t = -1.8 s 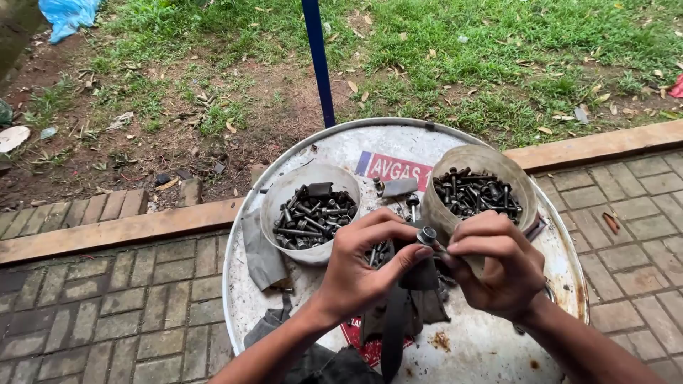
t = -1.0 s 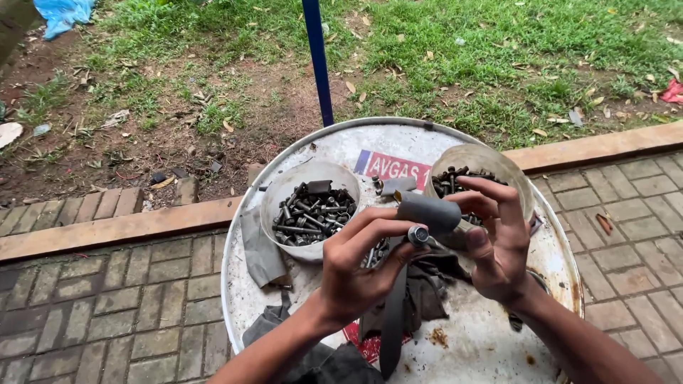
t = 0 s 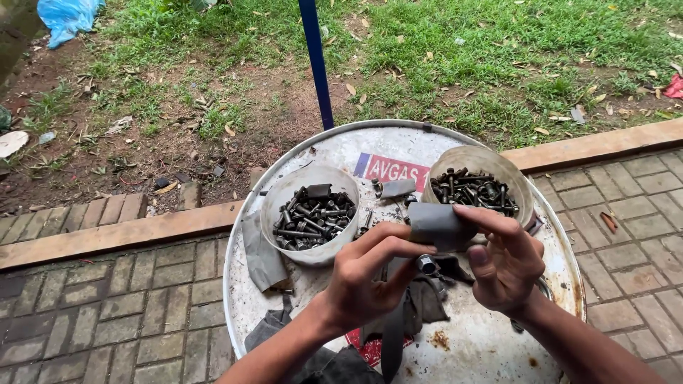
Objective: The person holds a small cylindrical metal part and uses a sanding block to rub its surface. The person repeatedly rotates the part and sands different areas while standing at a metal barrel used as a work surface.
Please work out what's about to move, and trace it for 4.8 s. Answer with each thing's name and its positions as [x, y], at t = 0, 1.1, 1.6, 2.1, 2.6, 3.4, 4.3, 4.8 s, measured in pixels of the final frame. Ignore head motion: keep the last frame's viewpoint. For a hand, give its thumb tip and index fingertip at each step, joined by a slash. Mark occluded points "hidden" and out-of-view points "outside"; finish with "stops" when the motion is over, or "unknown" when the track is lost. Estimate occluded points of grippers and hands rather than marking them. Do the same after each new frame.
small cylindrical metal bolt: [426, 265] [415, 255] [416, 261] [423, 258] [414, 241] [405, 233] [398, 235] [408, 242]
folded gray and yellow sandpaper: [439, 225] [430, 219] [432, 223] [458, 227] [474, 218] [446, 230] [434, 245] [438, 241]
left hand: [415, 256]/[427, 249] [408, 244]/[416, 242] [409, 251]/[417, 248] [414, 249]/[420, 244] [411, 233]/[416, 231] [417, 234]/[414, 227] [403, 233]/[408, 227] [416, 259]/[419, 236]
right hand: [479, 250]/[471, 213] [464, 243]/[479, 195] [454, 257]/[432, 215] [469, 257]/[443, 211] [466, 228]/[457, 198] [445, 245]/[467, 211] [437, 296]/[451, 255] [418, 293]/[439, 232]

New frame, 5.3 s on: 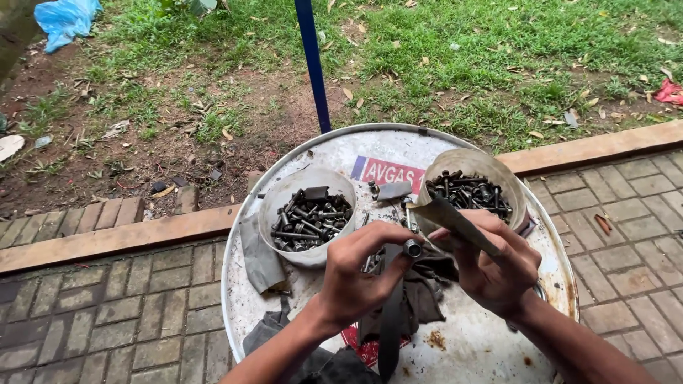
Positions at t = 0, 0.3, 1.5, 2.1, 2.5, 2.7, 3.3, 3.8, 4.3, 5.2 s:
small cylindrical metal bolt: [412, 249] [407, 245] [381, 237] [388, 250] [386, 252] [385, 251] [387, 250] [387, 250] [387, 248] [385, 230]
folded gray and yellow sandpaper: [454, 223] [433, 232] [424, 228] [420, 251] [424, 251] [426, 238] [414, 258] [427, 252] [420, 259] [425, 222]
left hand: [409, 254]/[416, 239] [407, 250]/[408, 239] [380, 230]/[389, 225] [384, 243]/[395, 238] [382, 239]/[396, 238] [381, 239]/[394, 236] [378, 240]/[395, 234] [377, 247]/[396, 234] [379, 247]/[396, 233] [372, 227]/[388, 217]
right hand: [457, 239]/[460, 231] [446, 249]/[439, 249] [416, 263]/[409, 239] [396, 277]/[390, 266] [394, 283]/[388, 270] [402, 264]/[397, 254] [400, 291]/[387, 277] [397, 284]/[389, 270] [400, 292]/[382, 280] [406, 245]/[393, 230]

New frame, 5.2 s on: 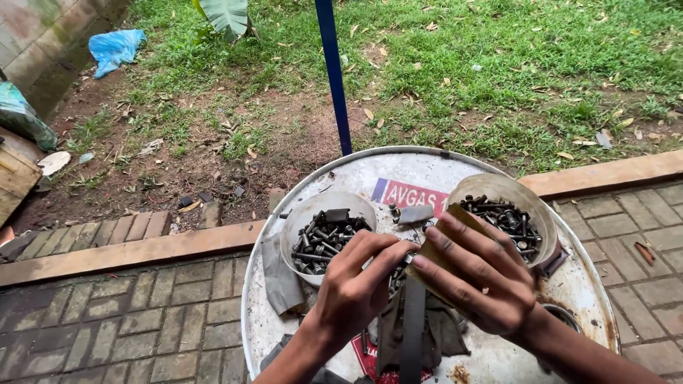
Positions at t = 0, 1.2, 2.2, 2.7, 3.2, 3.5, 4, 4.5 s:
left hand: [395, 254]/[411, 245] [405, 264]/[412, 249] [411, 268]/[419, 256] [407, 271]/[419, 261] [410, 270]/[410, 279] [413, 268]/[406, 291] [412, 269]/[415, 278] [410, 270]/[412, 281]

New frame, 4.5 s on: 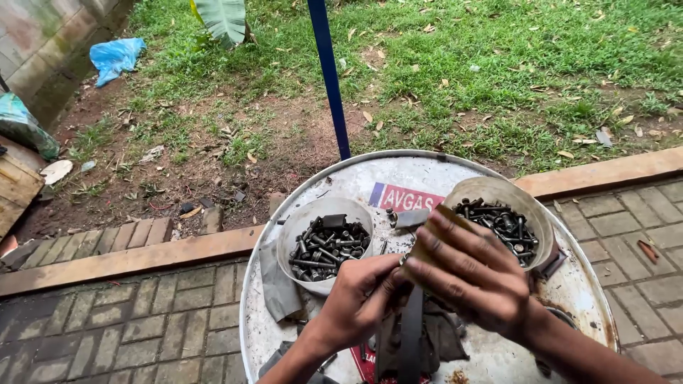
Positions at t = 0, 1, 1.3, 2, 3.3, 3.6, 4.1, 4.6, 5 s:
small cylindrical metal bolt: [403, 260] hidden hidden hidden [415, 252] stops
folded gray and yellow sandpaper: [446, 252] [433, 263] [420, 282] [440, 234] [446, 267] [446, 261] [448, 259] [441, 275] [445, 265]
left hand: [406, 272]/[409, 283] [395, 264]/[408, 258] [404, 270]/[405, 257] [404, 237]/[415, 237] [408, 253]/[417, 248] stops
right hand: [425, 280]/[410, 262] [405, 286]/[400, 266] [408, 308]/[390, 287] [423, 257]/[413, 242] [424, 282]/[417, 260] [427, 269]/[417, 251] [421, 263]/[421, 250] [407, 282]/[411, 268] [416, 273]/[416, 257]

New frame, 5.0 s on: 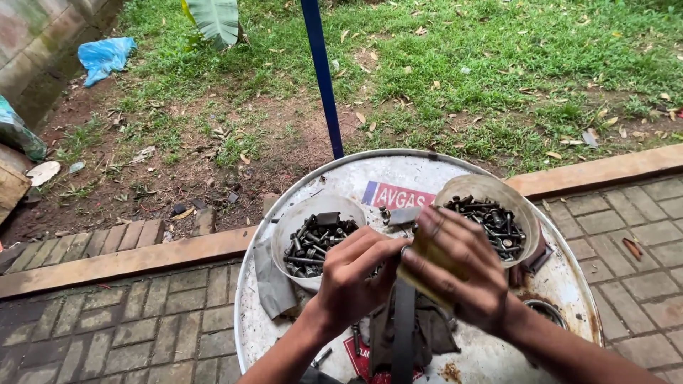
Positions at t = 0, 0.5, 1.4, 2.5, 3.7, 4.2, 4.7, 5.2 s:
small cylindrical metal bolt: [404, 251] hidden hidden [400, 248] [402, 245] [394, 232] [391, 234] [395, 254]
folded gray and yellow sandpaper: [434, 261] [439, 255] [436, 266] [447, 243] [443, 244] [442, 239] [442, 235] [434, 254]
left hand: [403, 249]/[410, 244] [403, 251]/[409, 245] [404, 255]/[409, 249] [399, 249]/[407, 238] [406, 251]/[411, 238] [401, 246]/[407, 241] [399, 247]/[378, 264] [402, 261]/[384, 272]
right hand: [407, 270]/[406, 254] [419, 267]/[407, 248] [414, 274]/[409, 255] [445, 263]/[426, 238] [427, 267]/[416, 250] [429, 257]/[416, 241] [425, 257]/[415, 239] [414, 275]/[404, 254]

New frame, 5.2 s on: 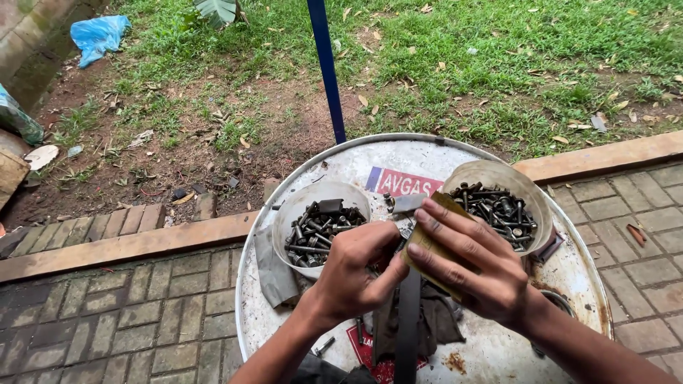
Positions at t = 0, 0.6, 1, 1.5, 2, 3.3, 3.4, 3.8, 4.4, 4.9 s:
small cylindrical metal bolt: [400, 244] [396, 245] [397, 237] [400, 227] hidden [401, 236] stops
folded gray and yellow sandpaper: [443, 245] [441, 235] [429, 254] [428, 251] [436, 235] [431, 260] [440, 239] [424, 262] [436, 239] [434, 245]
left hand: [408, 251]/[388, 263] [408, 252]/[396, 255] [404, 254]/[407, 245] [404, 250]/[406, 240] [408, 251]/[404, 248] [401, 258]/[400, 260] [409, 256]/[393, 266] [402, 257]/[407, 262] [406, 253]/[403, 264] [396, 247]/[414, 233]
right hand: [420, 267]/[411, 245] [433, 251]/[413, 230] [408, 276]/[401, 260] [400, 265]/[398, 246] [414, 251]/[407, 236] [409, 279]/[398, 269] [425, 256]/[412, 239] [414, 284]/[390, 276] [426, 265]/[407, 243] [404, 263]/[408, 248]

